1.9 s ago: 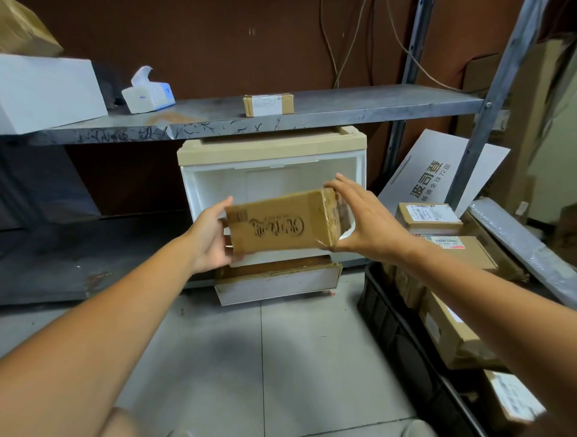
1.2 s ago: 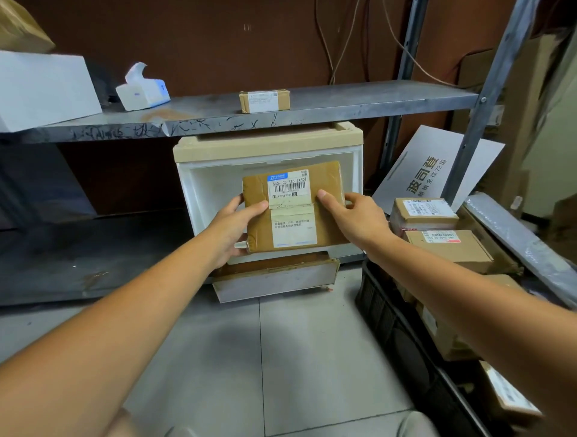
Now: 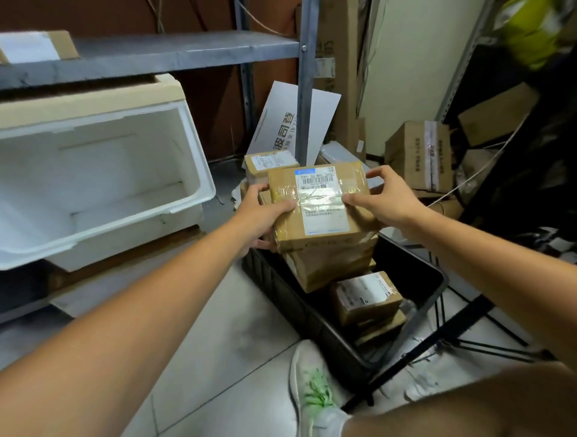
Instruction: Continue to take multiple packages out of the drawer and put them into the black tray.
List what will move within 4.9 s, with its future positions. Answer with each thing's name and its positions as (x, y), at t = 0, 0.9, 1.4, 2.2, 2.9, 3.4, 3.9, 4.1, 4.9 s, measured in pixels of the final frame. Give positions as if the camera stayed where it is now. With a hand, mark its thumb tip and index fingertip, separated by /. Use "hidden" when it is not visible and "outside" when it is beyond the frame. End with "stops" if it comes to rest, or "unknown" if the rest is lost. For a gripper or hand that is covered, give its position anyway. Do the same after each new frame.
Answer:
medium cardboard box with blue-marked label: (323, 205) (338, 215) (308, 193) (304, 188) (304, 193) (306, 188) (330, 198) (336, 214) (334, 228)
left hand: (295, 203)/(274, 187) (317, 204)/(296, 187) (287, 177)/(266, 166) (282, 169)/(263, 164) (280, 175)/(264, 173) (282, 171)/(268, 172) (310, 186)/(292, 167) (318, 205)/(306, 189) (318, 219)/(307, 202)
right hand: (343, 195)/(363, 178) (361, 200)/(371, 184) (325, 172)/(336, 157) (319, 159)/(327, 149) (320, 158)/(328, 147) (325, 160)/(332, 144) (354, 175)/(361, 157) (360, 191)/(365, 174) (354, 210)/(356, 192)

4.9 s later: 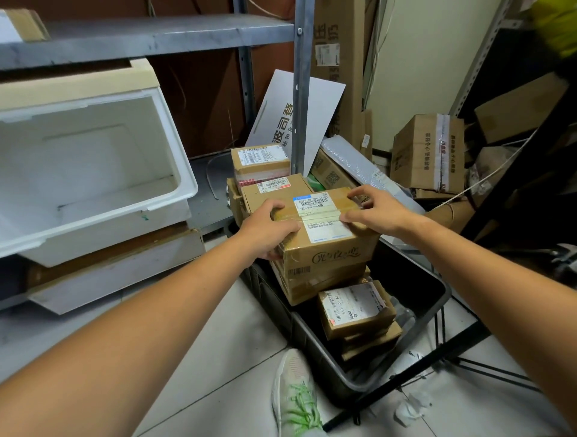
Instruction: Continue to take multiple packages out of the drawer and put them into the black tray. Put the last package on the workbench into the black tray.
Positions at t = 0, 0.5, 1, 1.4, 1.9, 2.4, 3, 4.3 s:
medium cardboard box with blue-marked label: (326, 230) (325, 232) (269, 213) stops
small cardboard box with white label and green mark: (20, 25) (20, 25) (20, 25) (20, 25) (20, 25) (20, 25) (4, 34) (14, 159)
left hand: (298, 224)/(288, 203) (295, 222)/(285, 203) (238, 206)/(227, 211) (93, 204)/(86, 199) outside outside outside outside
right hand: (340, 215)/(346, 194) (344, 214)/(347, 196) (319, 196)/(333, 194) (205, 187)/(218, 179) (54, 107)/(75, 98) (4, 11)/(26, 6) (13, 21)/(14, 11) (30, 145)/(29, 155)

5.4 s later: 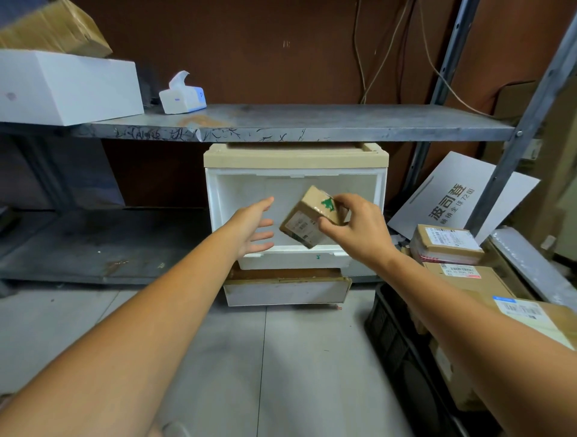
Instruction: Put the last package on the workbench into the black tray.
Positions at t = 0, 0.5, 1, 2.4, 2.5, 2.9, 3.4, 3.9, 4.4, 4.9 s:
small cardboard box with white label and green mark: (311, 217) (309, 221) (302, 225) (326, 208) (337, 206) (386, 220) (509, 280) outside outside outside
left hand: (274, 199)/(271, 207) (291, 215)/(291, 216) (282, 206)/(281, 220) (290, 195)/(296, 212) (310, 202)/(306, 209) (361, 218)/(353, 209) (491, 271)/(467, 248) outside/(570, 320) outside outside/(554, 417)
right hand: (322, 215)/(328, 201) (339, 204)/(343, 196) (330, 226)/(327, 209) (342, 210)/(359, 187) (358, 200)/(374, 195) (416, 213)/(420, 211) (552, 282)/(568, 274) outside outside outside

